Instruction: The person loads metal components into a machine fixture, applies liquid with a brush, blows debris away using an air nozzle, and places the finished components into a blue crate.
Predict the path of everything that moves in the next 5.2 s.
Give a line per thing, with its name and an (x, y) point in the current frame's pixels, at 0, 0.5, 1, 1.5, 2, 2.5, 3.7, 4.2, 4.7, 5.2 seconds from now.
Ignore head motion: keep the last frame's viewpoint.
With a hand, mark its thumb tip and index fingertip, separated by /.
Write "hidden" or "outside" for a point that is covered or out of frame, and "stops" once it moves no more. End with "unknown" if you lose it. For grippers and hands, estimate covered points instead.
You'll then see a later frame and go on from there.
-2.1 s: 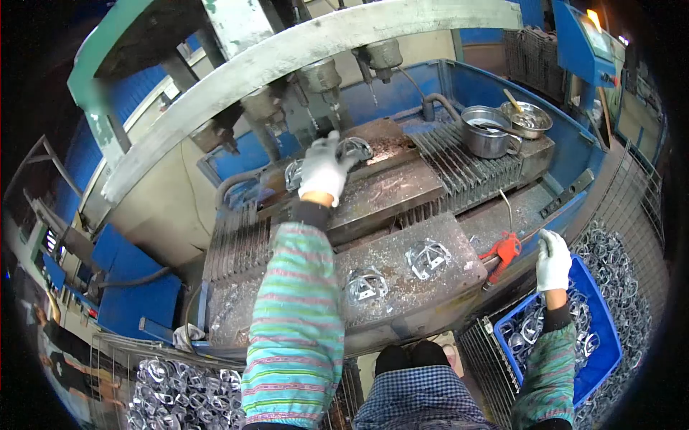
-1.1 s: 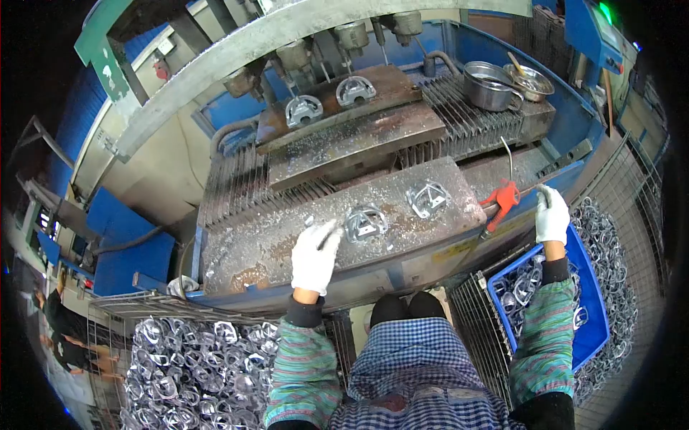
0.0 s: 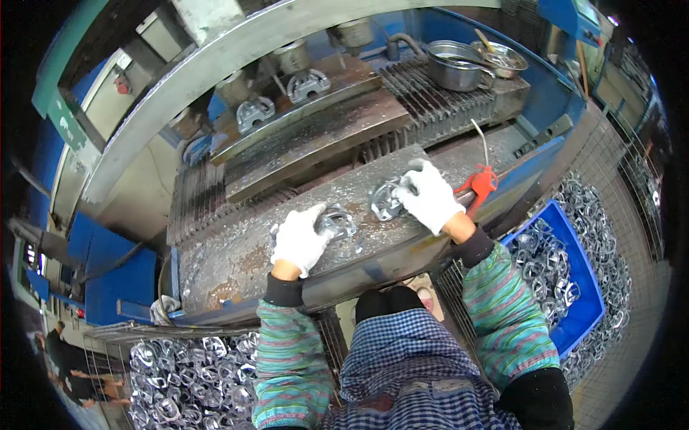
silver metal component: (336, 223) (399, 232) (565, 266) hidden hidden hidden hidden hidden hidden hidden
silver metal component: (388, 200) (418, 249) (568, 270) hidden hidden hidden hidden hidden hidden hidden
silver metal component: hidden hidden hidden hidden hidden hidden hidden hidden (202, 267) (239, 231)
silver metal component: hidden hidden hidden hidden hidden hidden hidden hidden (211, 272) (257, 237)
dark-handled brush: (465, 60) (465, 60) (465, 60) (465, 60) (459, 55) hidden (251, 72) (401, 24) (463, 60) (463, 60)
left hand: (334, 230)/(321, 208) (401, 242)/(393, 214) (401, 273)/(398, 252) (375, 270)/(369, 252) (316, 261)/(307, 247) (281, 302)/(271, 285) (209, 379)/(199, 385) (157, 376)/(151, 381) (195, 286)/(187, 281) (229, 239)/(234, 232)
right hand: (398, 192)/(406, 189) (437, 224)/(430, 207) (566, 277)/(578, 256) (496, 85)/(506, 62) (472, 49)/(472, 49) (512, 68)/(512, 68) (280, 67)/(283, 60) (440, 36)/(441, 32) (488, 54)/(490, 61) (271, 241)/(265, 209)

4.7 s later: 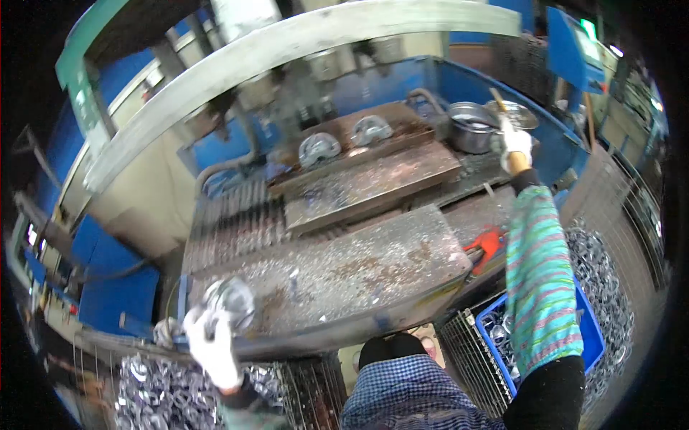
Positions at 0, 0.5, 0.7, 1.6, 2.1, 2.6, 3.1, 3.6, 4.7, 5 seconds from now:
silver metal component: (228, 302) (269, 274) (250, 281) (232, 317) (223, 314) (227, 302) (221, 303) (216, 320) stops
silver metal component: (234, 307) (281, 281) (261, 288) (256, 299) stops
red air blow gun: (487, 243) (487, 243) (487, 243) (487, 243) (487, 243) (487, 243) (501, 235) (406, 192) (409, 164) (367, 174)
left hand: (220, 319)/(211, 313) (257, 279)/(260, 273) (233, 291)/(242, 284) (229, 306)/(212, 310) (220, 311)/(222, 310) (213, 308)/(212, 289) (219, 303)/(217, 292) (245, 331)/(238, 314) (238, 353)/(231, 340) (235, 355)/(227, 344)
right hand: (503, 117)/(503, 123) (299, 287)/(296, 257) (270, 294)/(273, 272) (265, 293)/(268, 277) (372, 285)/(372, 269) (489, 247)/(514, 231) (491, 237)/(506, 229) (400, 204)/(413, 189) (406, 176)/(419, 168) (367, 187)/(380, 177)

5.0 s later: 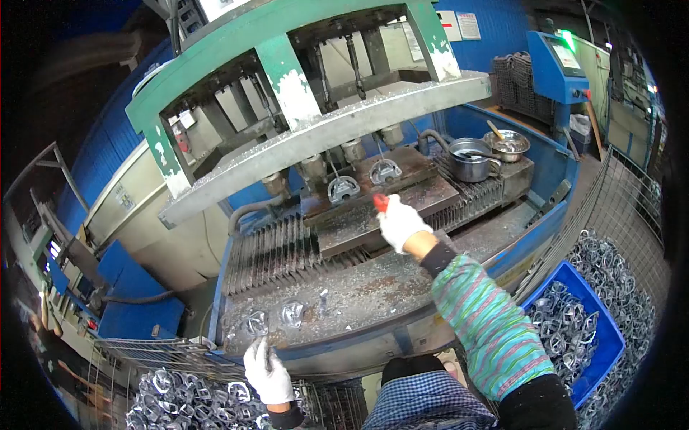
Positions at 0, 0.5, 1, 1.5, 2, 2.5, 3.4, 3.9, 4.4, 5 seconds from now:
silver metal component: (343, 189) (343, 189) (331, 193) (357, 272) (363, 302) stops
silver metal component: (385, 172) (385, 172) (385, 172) (355, 182) (389, 244) (416, 269) stops
silver metal component: (257, 322) (257, 322) (257, 322) (257, 322) (257, 322) (250, 293) (315, 196) stops
silver metal component: (294, 314) (294, 314) (294, 314) (294, 314) (294, 314) (294, 314) (365, 296) (375, 282) (373, 280) (378, 255)
red air blow gun: (381, 203) (451, 188) (494, 251) stops
left hand: (269, 353)/(264, 341) (280, 324)/(272, 311) (325, 187)/(320, 190) (344, 277)/(340, 277) (278, 311)/(263, 310) (255, 298)/(237, 293) (314, 196)/(308, 187) stops
right hand: (382, 213)/(392, 206) (449, 199)/(458, 189) (490, 253)/(503, 237) (361, 180)/(365, 178) (401, 235)/(402, 232) (329, 289)/(335, 283) (387, 307)/(388, 299) (400, 293)/(401, 284) (398, 293)/(398, 284) (402, 263)/(405, 259)

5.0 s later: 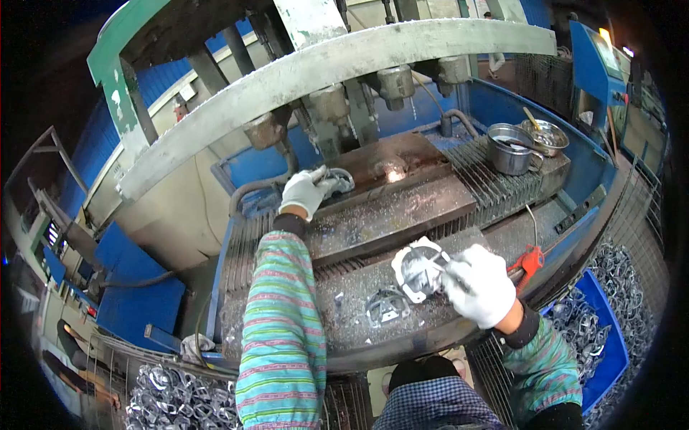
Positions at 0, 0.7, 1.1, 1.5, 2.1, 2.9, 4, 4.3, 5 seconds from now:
silver metal component: (421, 270) (418, 215) (390, 174) (389, 163) stops
left hand: (332, 182)/(323, 169) (414, 239)/(401, 203) (391, 182)/(371, 164) (380, 165)/(371, 150) (378, 164)/(379, 144) (382, 162)/(382, 142) (385, 163)/(385, 148) (386, 164)/(385, 150) (353, 288)/(341, 273)
right hand: (448, 280)/(453, 275) (426, 229)/(435, 225) (436, 212)/(438, 189) (560, 243)/(566, 224) (571, 255)/(572, 247) (569, 256)/(569, 249) stops

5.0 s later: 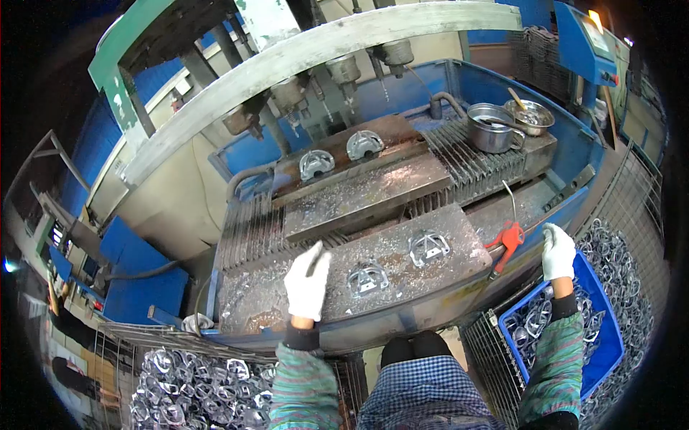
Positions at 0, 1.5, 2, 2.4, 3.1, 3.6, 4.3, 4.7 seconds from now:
silver metal component: (368, 279) (368, 278) (358, 279) (362, 289) (356, 292) (359, 280) (403, 269) (403, 269)
silver metal component: (428, 249) (427, 250) (417, 263) (419, 278) (418, 279) (412, 266) stops
left hand: (328, 257)/(318, 244) (350, 281)/(347, 277) (340, 289)/(334, 284) (336, 301)/(334, 295) (333, 305)/(328, 300) (338, 289)/(335, 283) (407, 281)/(387, 251) (409, 283)/(388, 253)
right hand: (548, 231)/(548, 228) (442, 239)/(439, 230) (435, 257)/(440, 252) (441, 276)/(447, 266) (442, 281)/(446, 270) (426, 263)/(425, 257) (510, 224)/(534, 199) (511, 134)/(515, 115)

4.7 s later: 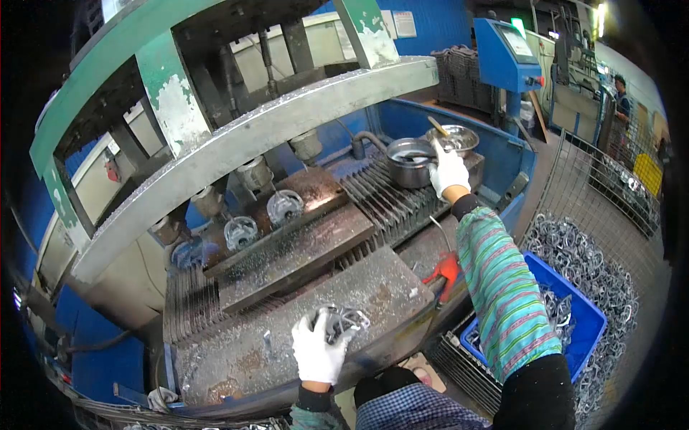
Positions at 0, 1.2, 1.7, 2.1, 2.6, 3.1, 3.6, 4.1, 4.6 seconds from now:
dark-handled brush: (417, 158) (285, 173) (414, 145) (416, 160) stops
red air blow gun: (446, 270) (446, 270) (446, 270) (446, 270) (457, 265) (415, 344) (407, 346) (453, 275) (464, 284)
left hand: (351, 336)/(323, 312) (349, 336)/(324, 315) (349, 336)/(323, 314) (350, 333)/(317, 309) (349, 335)/(318, 309) (347, 339)/(320, 308) (346, 339)/(320, 309) (343, 339)/(316, 311) (331, 332)/(305, 312)
right hand: (432, 167)/(435, 146) (318, 177)/(323, 171) (427, 145)/(432, 145) (443, 195)/(466, 180) (444, 269)/(461, 252) (422, 358)/(420, 336) (416, 359)/(415, 337) (445, 284)/(455, 268) (452, 288)/(465, 276)

